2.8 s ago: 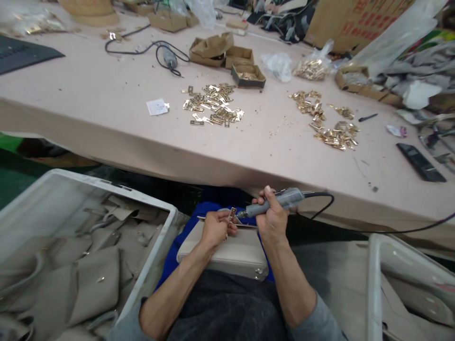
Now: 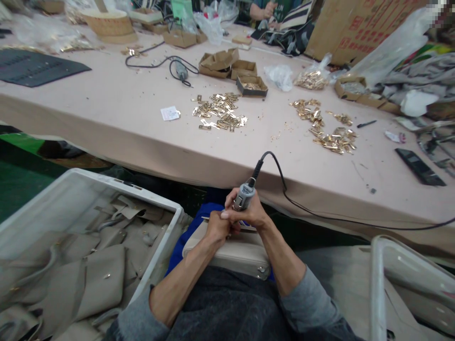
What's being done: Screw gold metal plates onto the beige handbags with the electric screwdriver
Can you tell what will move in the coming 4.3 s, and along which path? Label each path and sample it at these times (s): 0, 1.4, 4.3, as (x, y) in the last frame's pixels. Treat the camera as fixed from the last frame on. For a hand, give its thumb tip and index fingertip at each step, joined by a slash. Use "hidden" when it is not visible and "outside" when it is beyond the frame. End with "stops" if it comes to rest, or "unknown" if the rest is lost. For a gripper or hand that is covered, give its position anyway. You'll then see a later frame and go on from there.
grey electric screwdriver: (243, 198) (310, 155) (310, 155)
beige handbag: hidden (235, 243) outside
right hand: (224, 215)/(229, 205) (271, 222)/(275, 220) (417, 307)/(436, 316)

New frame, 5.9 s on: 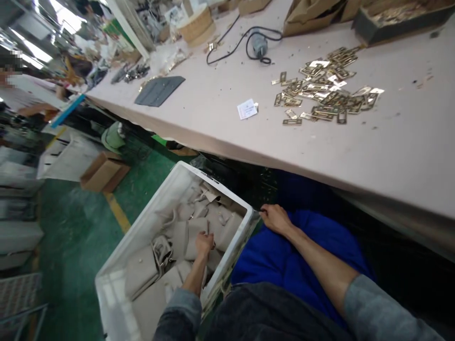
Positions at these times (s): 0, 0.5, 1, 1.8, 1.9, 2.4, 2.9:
beige handbag: hidden hidden hidden (283, 270) (310, 292) (331, 318) (338, 310)
right hand: (261, 214)/(260, 214) (257, 215)/(256, 214) (256, 214)/(256, 214) (303, 258)/(299, 236) (343, 269)/(334, 250) (358, 276)/(343, 265) (365, 274)/(349, 269)

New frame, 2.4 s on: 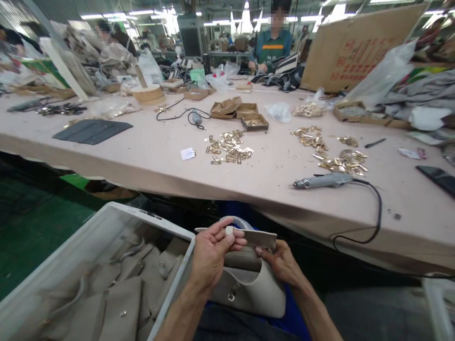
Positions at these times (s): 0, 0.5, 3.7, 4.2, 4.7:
left hand: (238, 234)/(234, 222) (229, 221)/(229, 223) unknown
right hand: (257, 250)/(255, 250) (261, 248)/(258, 253) (363, 173)/(362, 171) (378, 171)/(373, 168) (368, 166)/(366, 164)

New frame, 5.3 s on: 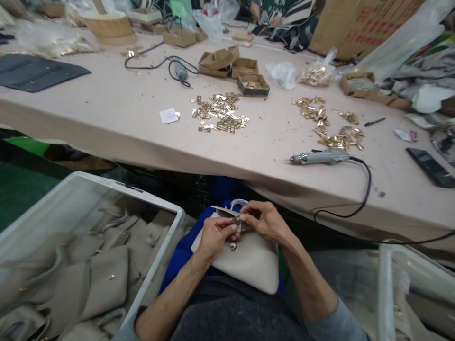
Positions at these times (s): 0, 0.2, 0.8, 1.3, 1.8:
gold metal plate: (238, 220) (239, 222) (237, 225) (239, 228) (235, 229)
right hand: (243, 217)/(240, 218) (242, 217)/(237, 217) (241, 219)/(235, 220) (241, 219)/(235, 222) (245, 226)/(232, 227)

